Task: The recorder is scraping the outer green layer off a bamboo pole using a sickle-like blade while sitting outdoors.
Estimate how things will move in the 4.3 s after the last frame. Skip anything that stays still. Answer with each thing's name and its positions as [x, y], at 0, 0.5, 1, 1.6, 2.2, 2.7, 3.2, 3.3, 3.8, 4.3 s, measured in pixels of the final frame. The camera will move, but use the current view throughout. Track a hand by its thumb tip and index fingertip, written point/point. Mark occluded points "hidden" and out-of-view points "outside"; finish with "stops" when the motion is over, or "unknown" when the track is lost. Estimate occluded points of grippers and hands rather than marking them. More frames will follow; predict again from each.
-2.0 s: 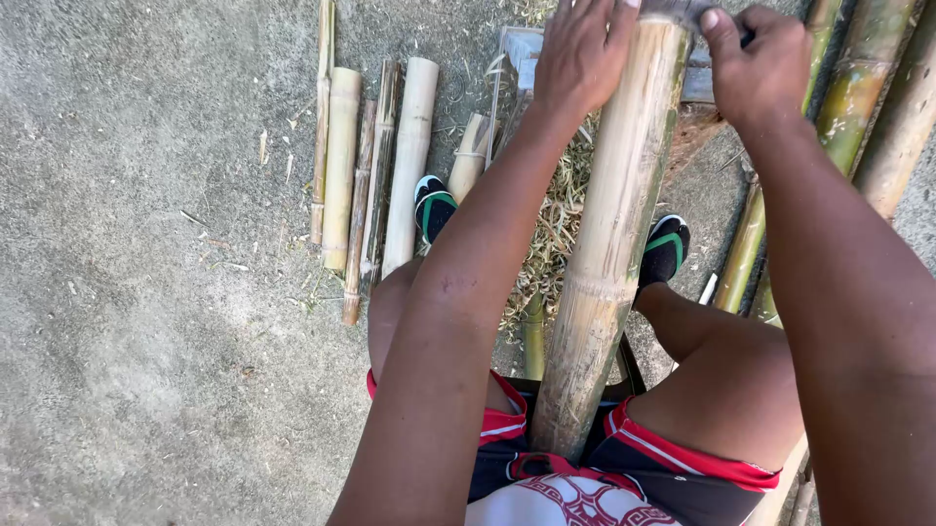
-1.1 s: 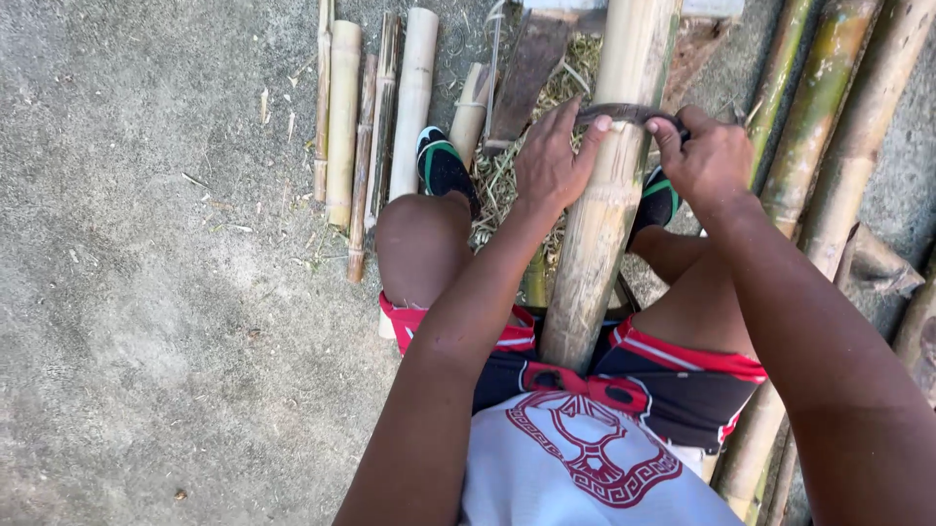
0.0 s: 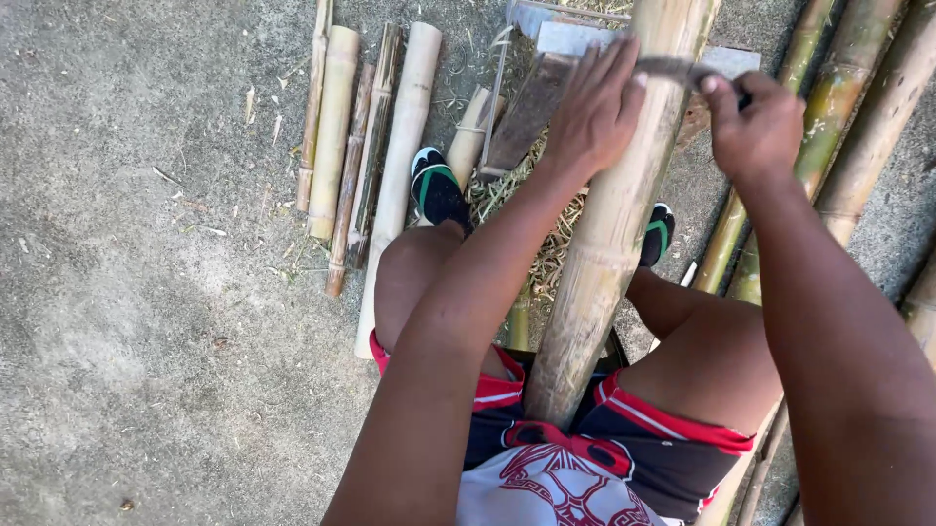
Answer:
curved sickle blade: [676, 69] [692, 14] [656, 98] [629, 216] [619, 251] [682, 28] [673, 55] [671, 62] [639, 191] [614, 289]
left hand: [637, 81]/[628, 40] [636, 19]/[632, 17] [609, 121]/[607, 65] [589, 232]/[583, 184] [586, 280]/[570, 223] [646, 57]/outside [638, 48]/[619, 47] [626, 89]/[621, 42] [600, 217]/[592, 162] [594, 316]/[578, 259]
right hand: [706, 86]/[723, 110] [723, 13]/[728, 14] [684, 114]/[703, 127] [653, 227]/[669, 240] [643, 269]/[655, 276] [715, 47]/[716, 76] [718, 51]/[721, 62] [708, 71]/[709, 81] [658, 200]/[670, 214] [636, 294]/[646, 294]

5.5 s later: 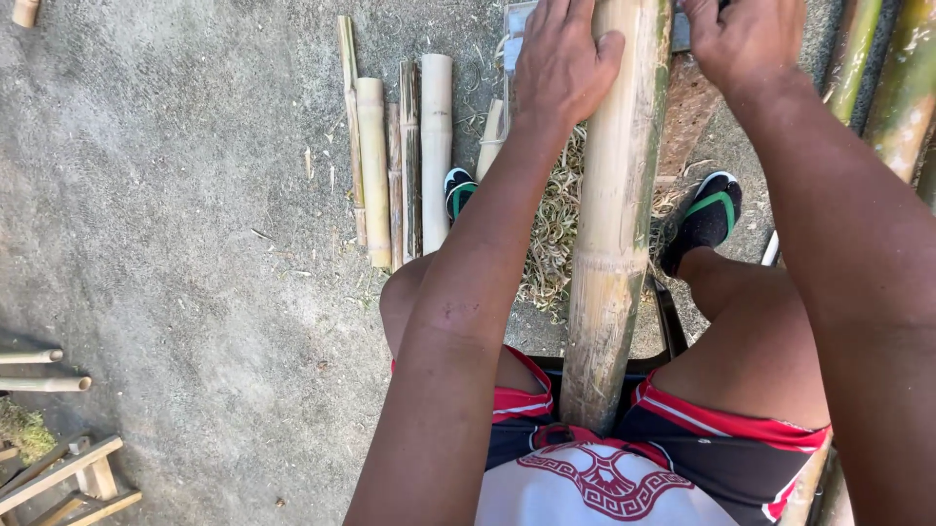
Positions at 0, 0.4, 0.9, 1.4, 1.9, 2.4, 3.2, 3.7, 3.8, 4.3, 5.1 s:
curved sickle blade: hidden [646, 104] [632, 269] [630, 261] [645, 54] [642, 91] [638, 151] [612, 342] [613, 335] [646, 117] [624, 349]
left hand: [606, 38]/outside [606, 159]/[582, 92] [597, 308]/[580, 255] [600, 299]/[575, 237] [607, 98]/[590, 24] outside [601, 204]/[588, 134] [588, 384]/[566, 325] [586, 383]/[559, 325] [623, 146]/[597, 85] [579, 377]/[570, 326]
right hand: outside/[703, 11] [676, 113]/[700, 124] [654, 279]/[671, 280] [662, 279]/[673, 291] [680, 61]/[696, 89] outside/[707, 20] [667, 159]/[689, 170] [639, 341]/[658, 342] [640, 348]/[659, 339] [687, 137]/[703, 142] [654, 351]/[677, 348]

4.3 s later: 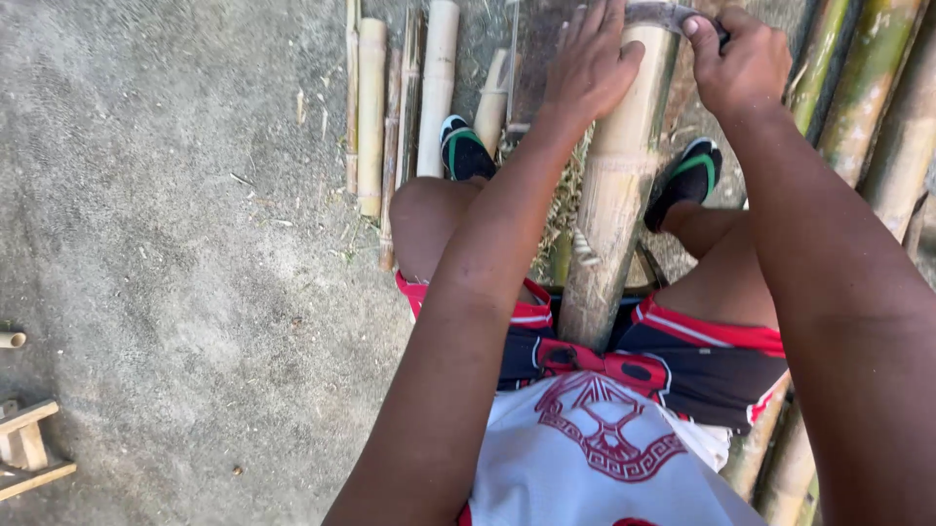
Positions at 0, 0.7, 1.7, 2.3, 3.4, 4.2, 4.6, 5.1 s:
curved sickle blade: [658, 13] [624, 248] [742, 152] [696, 157] hidden [637, 87] [630, 192] [631, 163]
left hand: [635, 46]/outside [581, 274]/[574, 228] [613, 230]/[554, 201] [638, 276]/[592, 213] outside [603, 137]/[591, 65] [593, 239]/[583, 173] [608, 199]/[584, 148]
right hand: [697, 27]/[709, 39] [652, 247]/[671, 249] [767, 198]/[729, 220] [728, 191]/[703, 216] outside [666, 95]/[690, 114] [651, 202]/[668, 213] [662, 172]/[679, 190]

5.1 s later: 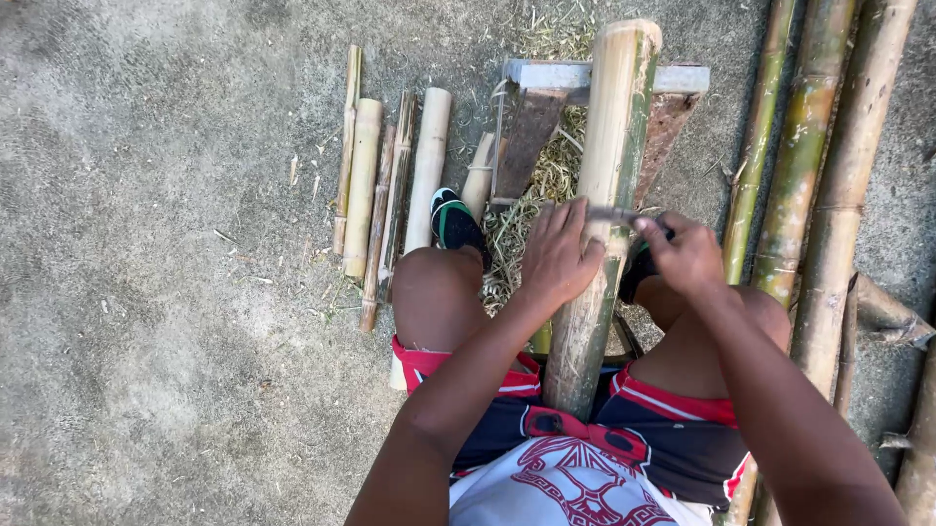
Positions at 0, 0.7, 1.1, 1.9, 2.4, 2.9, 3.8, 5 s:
curved sickle blade: [616, 216] [629, 123] [636, 73] [621, 232] [631, 73] [625, 127] [614, 225] [617, 124]
left hand: [597, 244]/[576, 202] [607, 35]/[600, 8] [601, 103]/[596, 54] [596, 254]/[580, 211] [606, 99]/[592, 55] [605, 67]/[599, 59] [585, 251]/[578, 206] [592, 144]/[580, 97]
right hand: [641, 224]/[656, 242] [667, 23]/[682, 21] [658, 82]/[674, 95] [648, 233]/[663, 231] [661, 79]/[672, 101] [670, 57]/[681, 69] [630, 234]/[647, 245] [638, 133]/[654, 141]

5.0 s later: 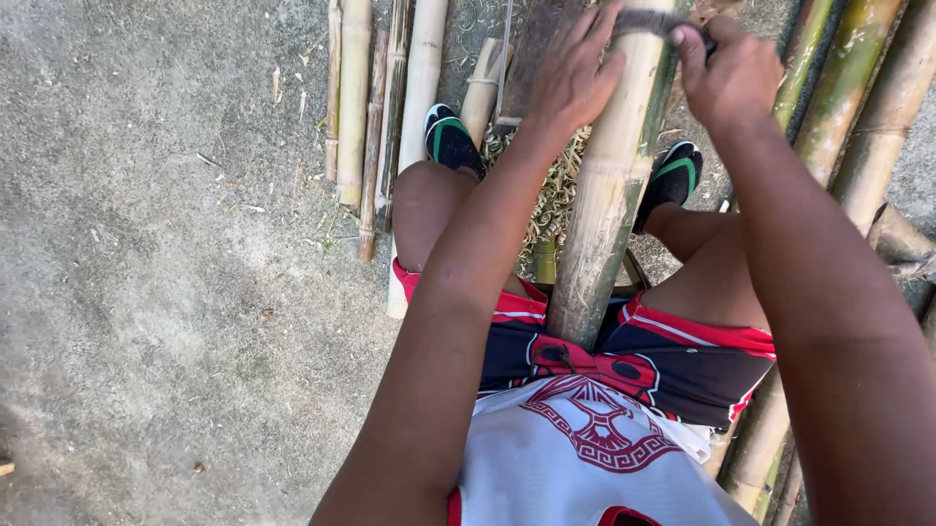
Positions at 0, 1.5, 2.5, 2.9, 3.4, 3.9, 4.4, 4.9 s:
curved sickle blade: [652, 22] hidden [661, 148] [652, 175] [656, 145] [644, 203] [666, 137] outside
left hand: [619, 49]/outside outside [630, 184]/[631, 125] [624, 207]/[621, 145] [622, 168]/[617, 114] [610, 221]/[602, 182] [644, 132]/[642, 116] outside
right hand: [678, 32]/[695, 43] outside [674, 163]/[678, 176] [672, 188]/[676, 200] [678, 162]/[678, 170] [666, 224]/[680, 226] [683, 186]/[693, 180] outside

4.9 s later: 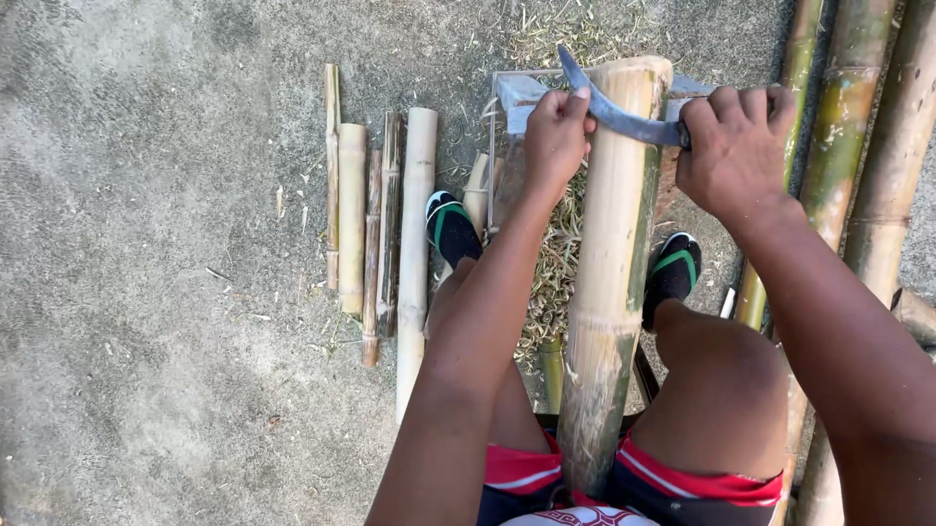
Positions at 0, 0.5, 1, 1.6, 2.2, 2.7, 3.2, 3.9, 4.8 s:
curved sickle blade: [626, 124] [626, 76] [622, 106] [625, 93] [638, 67] [627, 102] [626, 112] [629, 93] [641, 61]
left hand: [586, 88]/[587, 115] [585, 48]/[595, 72] [586, 70]/[593, 98] [591, 60]/[601, 74] [591, 21]/[606, 38] [587, 70]/[597, 93] [588, 67]/[597, 89] [595, 41]/[600, 71] [599, 40]/[604, 63]
right hand: [698, 144]/[703, 133] [702, 95]/[704, 91] [700, 124]/[701, 120] [697, 117]/[696, 107] [700, 109]/[694, 102] [700, 122]/[701, 116] [703, 107]/[709, 105] [692, 122]/[698, 110] [689, 120]/[695, 99]

